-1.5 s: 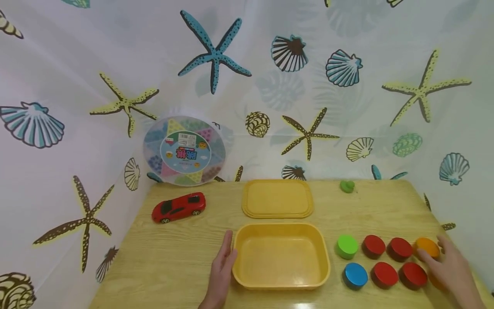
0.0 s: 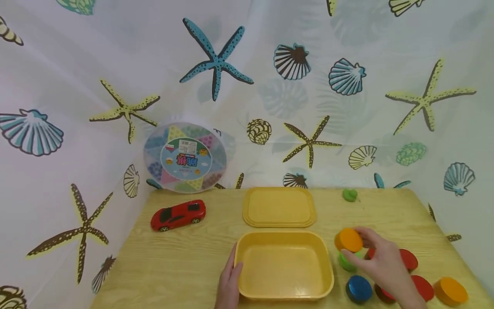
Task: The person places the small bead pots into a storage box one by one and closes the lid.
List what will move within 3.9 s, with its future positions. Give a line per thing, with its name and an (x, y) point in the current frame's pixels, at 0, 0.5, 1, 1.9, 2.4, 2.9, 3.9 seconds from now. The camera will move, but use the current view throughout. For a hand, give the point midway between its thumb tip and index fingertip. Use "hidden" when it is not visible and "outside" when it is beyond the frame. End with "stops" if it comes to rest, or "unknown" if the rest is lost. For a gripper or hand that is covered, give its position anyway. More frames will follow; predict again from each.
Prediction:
orange bead pot: (349, 240) (302, 249) (295, 245) (268, 254) (260, 256) (255, 251) (252, 251)
right hand: (324, 230) (281, 240) (274, 236) (251, 245) (245, 247) (243, 244) (272, 235)

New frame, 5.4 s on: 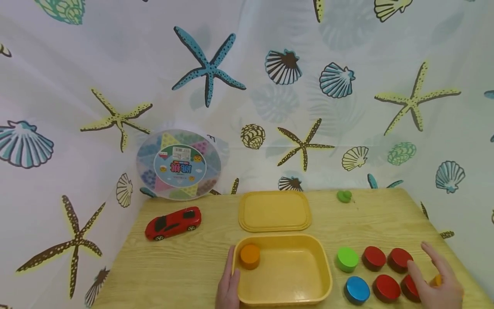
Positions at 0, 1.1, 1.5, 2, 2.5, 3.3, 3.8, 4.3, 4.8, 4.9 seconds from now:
orange bead pot: (438, 281) (447, 285) (445, 284) (445, 284) (449, 275) (366, 244) (339, 246) (308, 254) (285, 263) (282, 265)
right hand: (385, 239) (415, 269) (413, 266) (414, 267) (416, 258) (338, 231) (313, 233) (286, 241) (265, 251) (262, 254)

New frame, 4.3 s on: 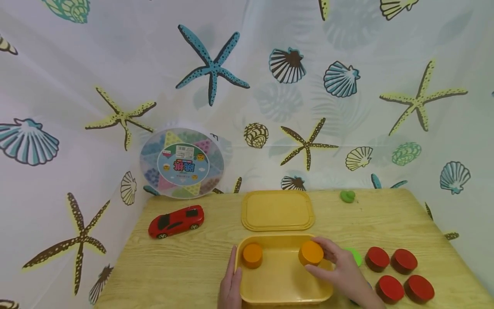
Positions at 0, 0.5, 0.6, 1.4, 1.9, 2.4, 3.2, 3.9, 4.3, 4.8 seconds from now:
orange bead pot: (311, 254) (288, 263) (285, 265) (258, 280) (254, 280) stops
right hand: (289, 241) (268, 251) (265, 253) (242, 270) (238, 269) (248, 261) (319, 235) (373, 233) (373, 240) (373, 246)

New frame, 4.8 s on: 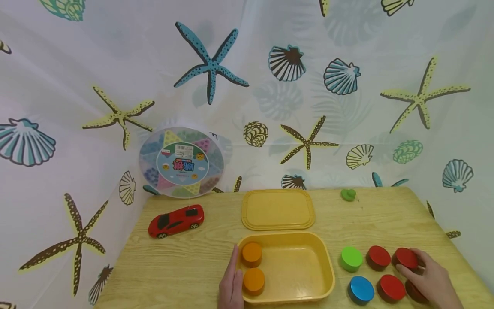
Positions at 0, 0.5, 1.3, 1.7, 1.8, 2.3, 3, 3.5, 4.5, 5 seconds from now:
red bead pot: (405, 259) (406, 258) (408, 244) (399, 242) (393, 242) (355, 242) (295, 257) (281, 257) (273, 253) (273, 254)
right hand: (374, 245) (375, 243) (378, 231) (369, 230) (364, 230) (328, 231) (274, 247) (262, 248) (261, 244) (294, 238)

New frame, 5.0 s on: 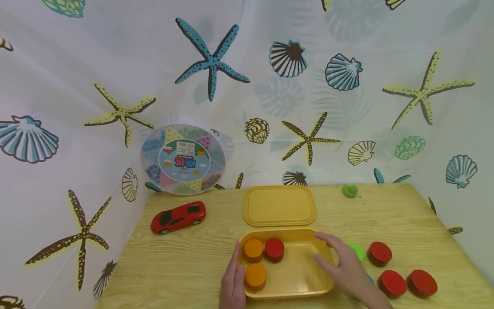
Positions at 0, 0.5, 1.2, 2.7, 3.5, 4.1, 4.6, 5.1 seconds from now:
red bead pot: (422, 283) (422, 283) (422, 283) (423, 281) (419, 277) (426, 266) (384, 250) (332, 248)
right hand: (295, 235) (336, 233) (362, 236) (390, 263) (388, 258) (391, 248) (353, 235) (306, 235)

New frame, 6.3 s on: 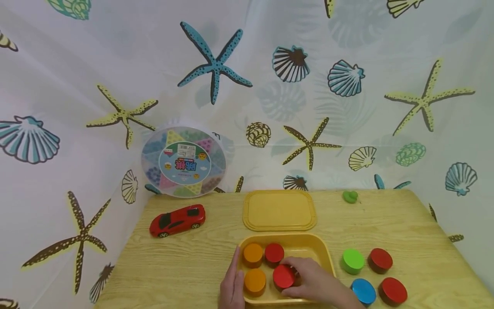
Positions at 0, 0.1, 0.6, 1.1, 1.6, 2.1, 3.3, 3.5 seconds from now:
right hand: (263, 267) (262, 267) (258, 268) (260, 269) (284, 248) (349, 229) (353, 245) (352, 245)

